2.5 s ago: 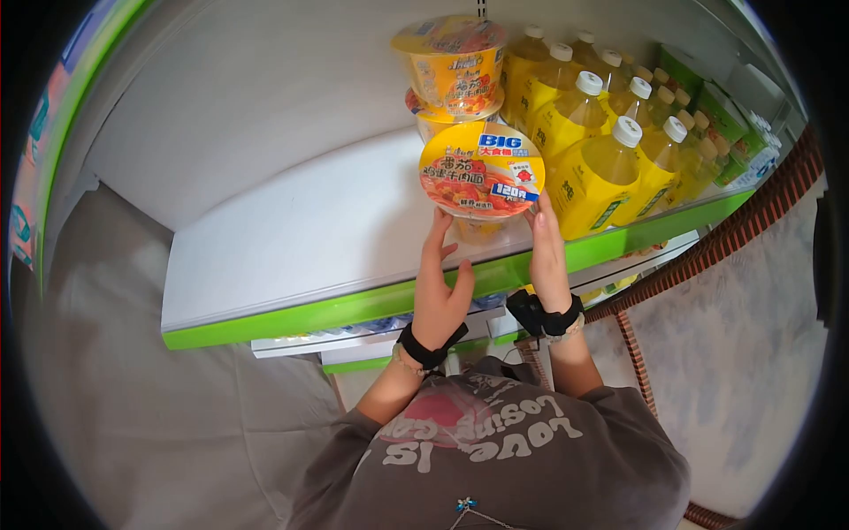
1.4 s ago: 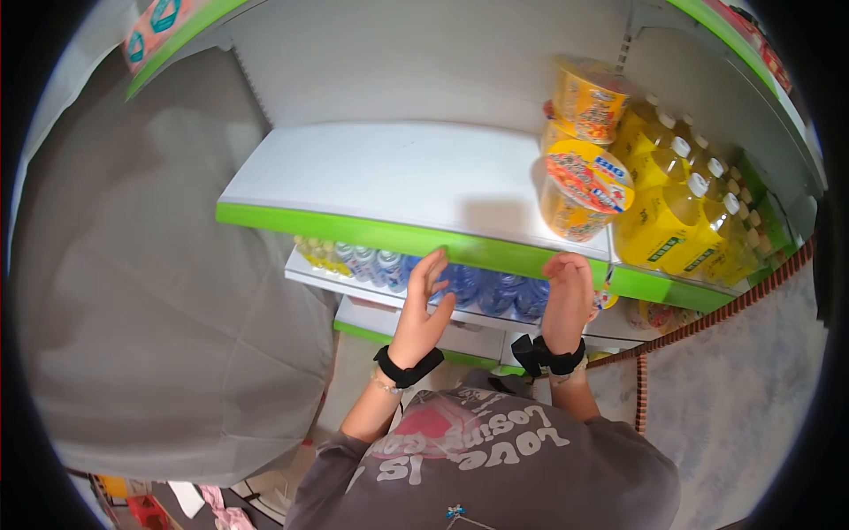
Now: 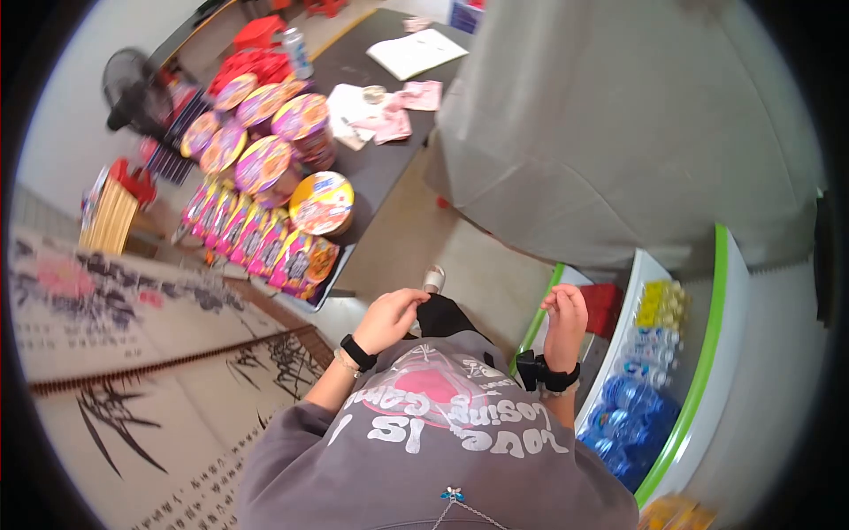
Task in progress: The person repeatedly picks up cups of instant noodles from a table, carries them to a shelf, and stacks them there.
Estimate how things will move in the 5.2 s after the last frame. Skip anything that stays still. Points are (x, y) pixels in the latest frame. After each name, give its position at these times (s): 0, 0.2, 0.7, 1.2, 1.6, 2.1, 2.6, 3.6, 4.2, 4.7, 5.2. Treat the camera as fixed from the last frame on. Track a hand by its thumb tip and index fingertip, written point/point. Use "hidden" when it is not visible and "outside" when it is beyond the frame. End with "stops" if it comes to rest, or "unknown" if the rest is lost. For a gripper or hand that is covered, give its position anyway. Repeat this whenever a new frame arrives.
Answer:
yellow instant noodle cup: (322, 205) (322, 205) (322, 205) (329, 208) (337, 188) (386, 174) (516, 260) (720, 457) (724, 486) (715, 492) (706, 501)
left hand: (418, 309)/(427, 300) (368, 312)/(376, 300) (308, 268)/(307, 255) (302, 222)/(296, 219) (303, 201)/(300, 196) (330, 199)/(335, 185) (454, 248)/(465, 240) (712, 418)/(713, 422) (720, 452)/(722, 461) (709, 464)/(712, 471) (694, 482)/(710, 480)
right hand: (563, 293)/(556, 290) (489, 250)/(482, 250) (366, 206)/(360, 207) (362, 203)/(358, 188) (373, 186)/(368, 184) (439, 181)/(430, 175) (542, 282)/(535, 273) (691, 477)/(702, 480) (711, 509)/(702, 519) (698, 503)/(696, 512) (689, 505)/(688, 521)

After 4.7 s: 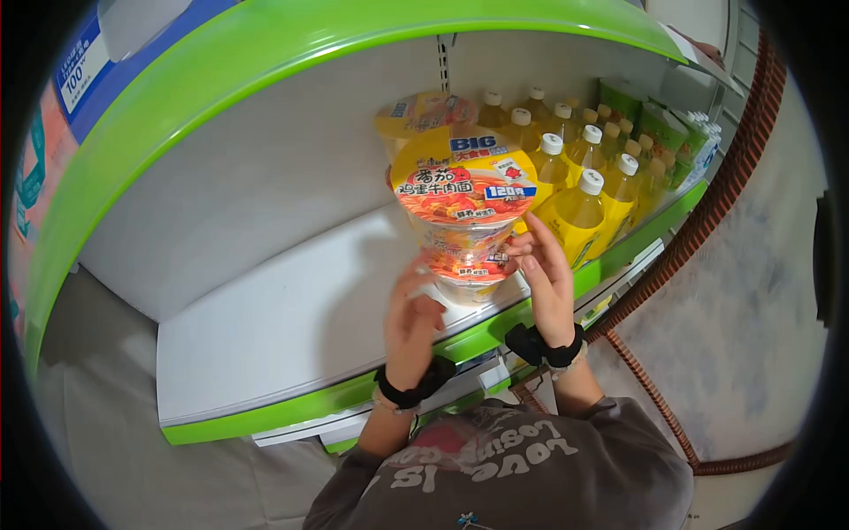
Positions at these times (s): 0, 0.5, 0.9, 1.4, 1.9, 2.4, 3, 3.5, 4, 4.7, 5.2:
yellow instant noodle cup: (464, 196) (482, 199) (481, 197) (521, 184) stops
left hand: (438, 308)/(442, 277) (494, 320)/(463, 265) (520, 338)/(493, 283) (534, 398)/(529, 367) (487, 516)/(481, 505) outside outside outside unknown
right hand: (524, 256)/(528, 214) (534, 275)/(553, 217) (549, 275)/(553, 227) (542, 338)/(534, 341) (503, 480)/(496, 486) outside outside outside outside outside outside

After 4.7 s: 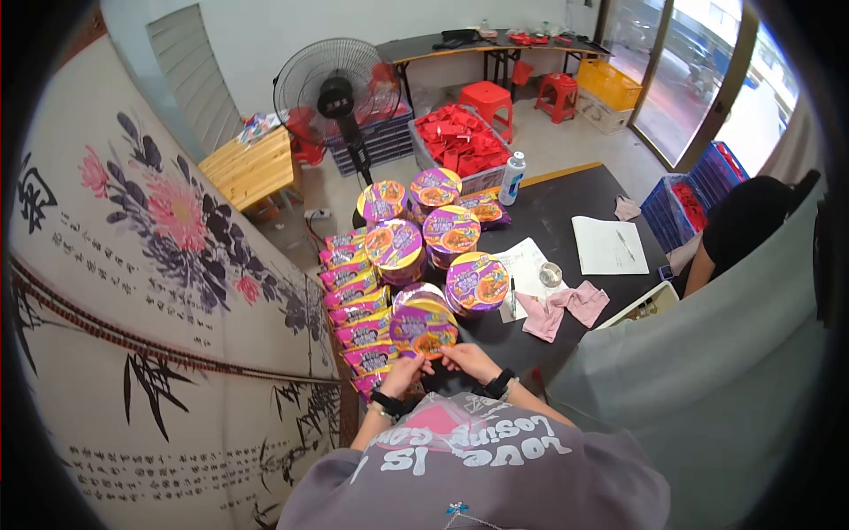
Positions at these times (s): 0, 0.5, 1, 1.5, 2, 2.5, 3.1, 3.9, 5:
purple instant noodle cup: (423, 329) (421, 348) (479, 400) (568, 495) outside hidden hidden hidden hidden
left hand: (421, 352)/(432, 364) (409, 373)/(408, 388) (451, 413)/(442, 427) (536, 496)/(523, 498) outside outside outside outside outside
right hand: (445, 348)/(444, 361) (431, 373)/(428, 382) (472, 424)/(463, 429) (547, 512)/(536, 511) outside unknown

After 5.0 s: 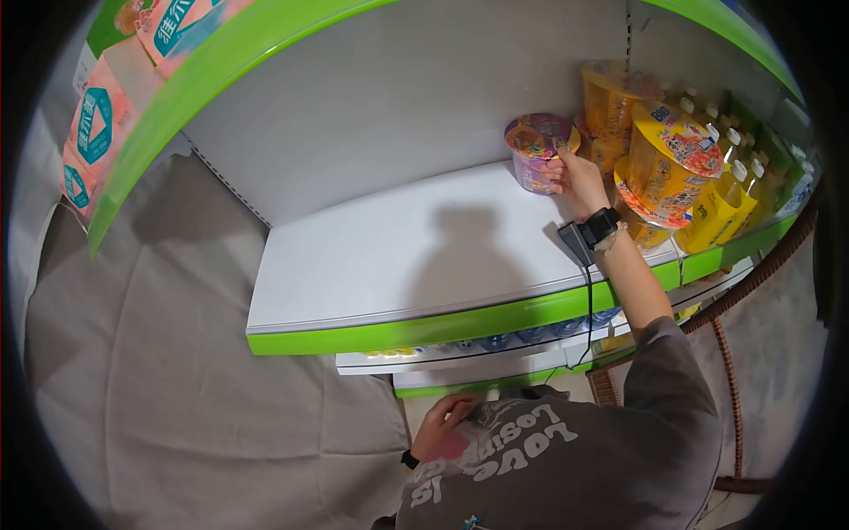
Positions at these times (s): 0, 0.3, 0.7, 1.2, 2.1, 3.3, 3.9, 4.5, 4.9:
purple instant noodle cup: (540, 151) (537, 151) (539, 154) (553, 173) hidden hidden hidden hidden (557, 169)
left hand: (466, 406)/(470, 397) (487, 405)/(490, 395) (511, 419)/(513, 408) (505, 470)/(504, 461) outside unknown
right hand: (562, 149)/(551, 164) (560, 152)/(547, 163) (558, 162)/(548, 166) (555, 197)/(549, 205) outside outside outside outside outside

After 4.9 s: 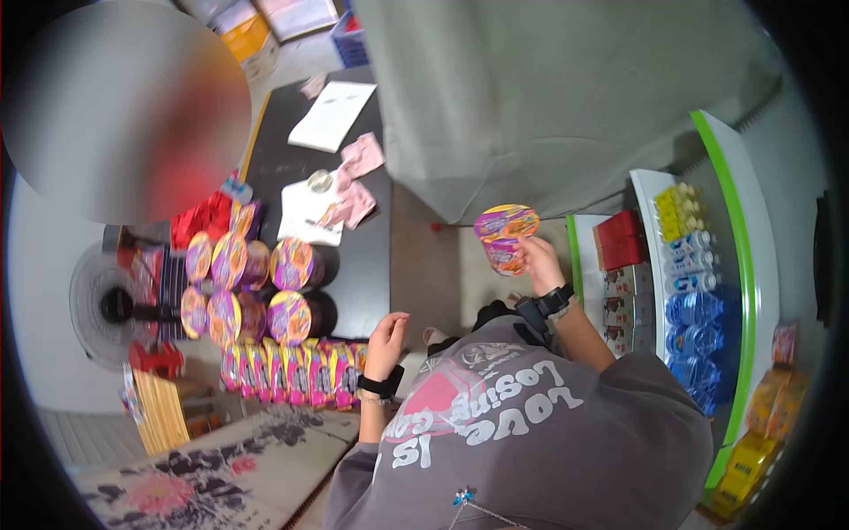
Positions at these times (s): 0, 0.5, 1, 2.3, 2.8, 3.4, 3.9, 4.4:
purple instant noodle cup: (507, 237) (690, 197) (803, 229) (812, 293) (817, 279) hidden hidden hidden
left hand: (403, 320)/(407, 317) (556, 259)/(557, 263) (658, 235)/(653, 239) (657, 229)/(654, 232) (632, 261)/(628, 259) (587, 308)/(583, 304) (490, 320)/(490, 314) (402, 329)/(407, 324)
right hand: (522, 235)/(518, 245) (660, 218)/(655, 225) (792, 265)/(788, 264) (812, 323)/(807, 319) (771, 230)/(765, 239) (639, 250)/(640, 263) (501, 274)/(507, 287) (404, 304)/(413, 312)

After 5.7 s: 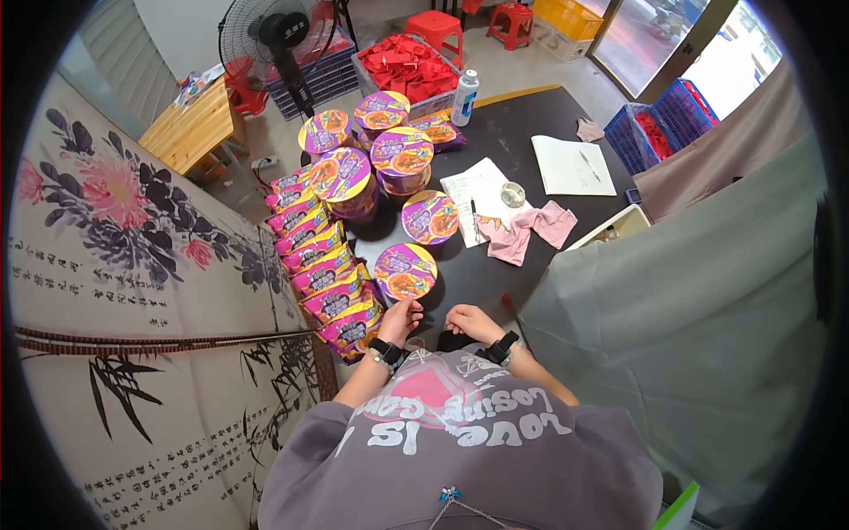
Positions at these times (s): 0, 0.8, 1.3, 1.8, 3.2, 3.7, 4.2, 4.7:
purple instant noodle cup: (406, 273) (428, 306) (437, 324) (484, 360) outside outside stops
left hand: (408, 297)/(416, 306) (417, 326)/(422, 340) (419, 344)/(420, 358) (460, 376)/(460, 387) outside outside outside outside
right hand: (450, 317)/(448, 324) (448, 323)/(447, 331) (453, 348)/(452, 352) (492, 391)/(489, 397) outside outside outside outside

